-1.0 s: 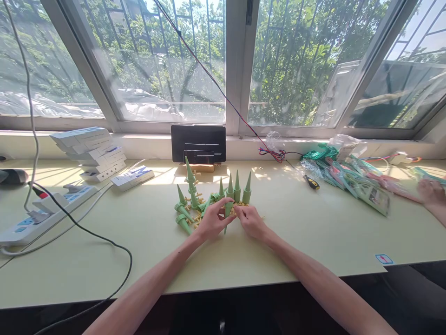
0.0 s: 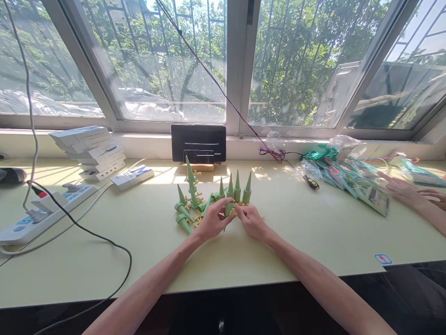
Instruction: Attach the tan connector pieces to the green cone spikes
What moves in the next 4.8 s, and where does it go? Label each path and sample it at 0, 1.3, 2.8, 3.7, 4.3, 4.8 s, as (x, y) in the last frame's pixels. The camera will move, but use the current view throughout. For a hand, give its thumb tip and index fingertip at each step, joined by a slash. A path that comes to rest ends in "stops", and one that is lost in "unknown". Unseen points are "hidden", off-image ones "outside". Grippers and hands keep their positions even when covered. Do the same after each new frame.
green cone spike: (229, 210) (224, 212) (238, 203) (205, 187) (191, 193) (192, 198)
left hand: (235, 214)/(235, 203) (227, 200)/(234, 197) (230, 203)/(230, 218) (234, 224)/(235, 229) (235, 226)/(243, 229) (236, 227)/(241, 232)
right hand: (235, 206)/(246, 218) (237, 206)/(240, 220) (244, 202)/(242, 204) (206, 180)/(208, 186) (189, 183)/(197, 188) (189, 188)/(194, 191)

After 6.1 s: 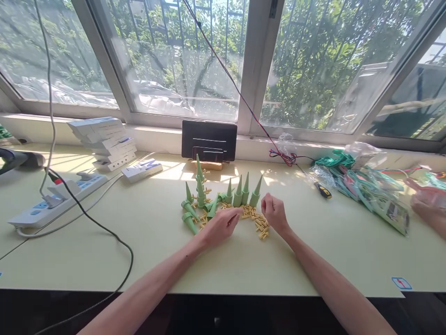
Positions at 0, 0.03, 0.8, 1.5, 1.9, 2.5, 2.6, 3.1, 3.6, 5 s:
green cone spike: (256, 192) (256, 192) (256, 192) (257, 191) (258, 190) (257, 191) (257, 190) (259, 185) (268, 176) (228, 208)
left hand: (238, 216)/(246, 215) (239, 216)/(245, 216) (243, 233)/(245, 235) (242, 232)/(242, 238) (242, 232)/(242, 238) (242, 232)/(241, 238) (242, 232)/(242, 238) (242, 232)/(242, 239) (248, 228)/(240, 238) (234, 202)/(228, 209)
right hand: (266, 193)/(264, 211) (266, 193)/(264, 211) (257, 199)/(258, 201) (255, 196)/(256, 188) (255, 194)/(256, 188) (253, 196)/(254, 188) (253, 197)/(254, 189) (255, 192)/(256, 185) (263, 185)/(265, 180) (248, 214)/(244, 208)

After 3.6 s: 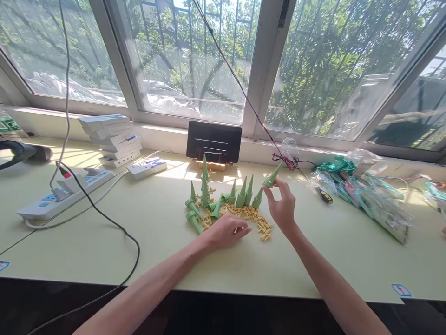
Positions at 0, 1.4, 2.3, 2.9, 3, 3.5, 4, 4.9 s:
green cone spike: (272, 178) (231, 207) (234, 211) (237, 214) (237, 214) (238, 211) (237, 200) (241, 202)
left hand: (250, 229)/(241, 238) (237, 202)/(230, 209) (237, 199)/(233, 206) (240, 203)/(237, 208) (240, 204)/(238, 207) (240, 203)/(240, 203) (239, 205)/(240, 203) (242, 209)/(244, 207)
right hand: (266, 187)/(268, 182) (249, 214)/(246, 209) (247, 220)/(242, 218) (248, 220)/(241, 217) (249, 220)/(241, 217) (251, 220)/(244, 216) (254, 213)/(252, 207) (250, 215)/(249, 208)

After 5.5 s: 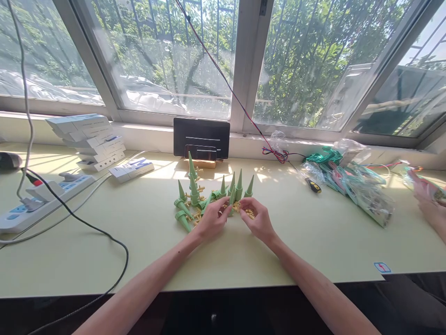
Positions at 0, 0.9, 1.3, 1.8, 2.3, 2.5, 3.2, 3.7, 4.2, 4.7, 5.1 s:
left hand: (233, 206)/(235, 201) (237, 215)/(237, 198) stops
right hand: (241, 210)/(240, 203) (240, 211)/(238, 205) (236, 211)/(236, 207) (237, 211)/(235, 208) (237, 211)/(235, 208) (236, 212)/(235, 208) (235, 215)/(234, 220) stops

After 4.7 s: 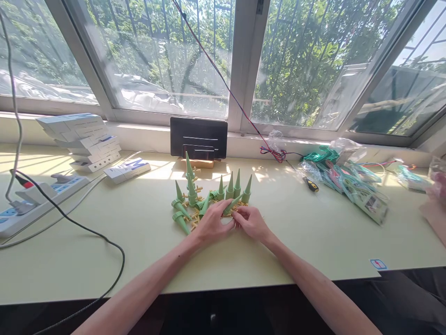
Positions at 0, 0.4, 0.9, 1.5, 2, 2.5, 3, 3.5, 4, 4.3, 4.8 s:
left hand: (233, 219)/(236, 201) (234, 219)/(236, 200) (234, 217)/(235, 201) (232, 220)/(237, 208) (234, 218)/(237, 209) (234, 218)/(236, 209) (233, 221)/(236, 209) (234, 219)/(236, 211) (233, 221)/(237, 209) stops

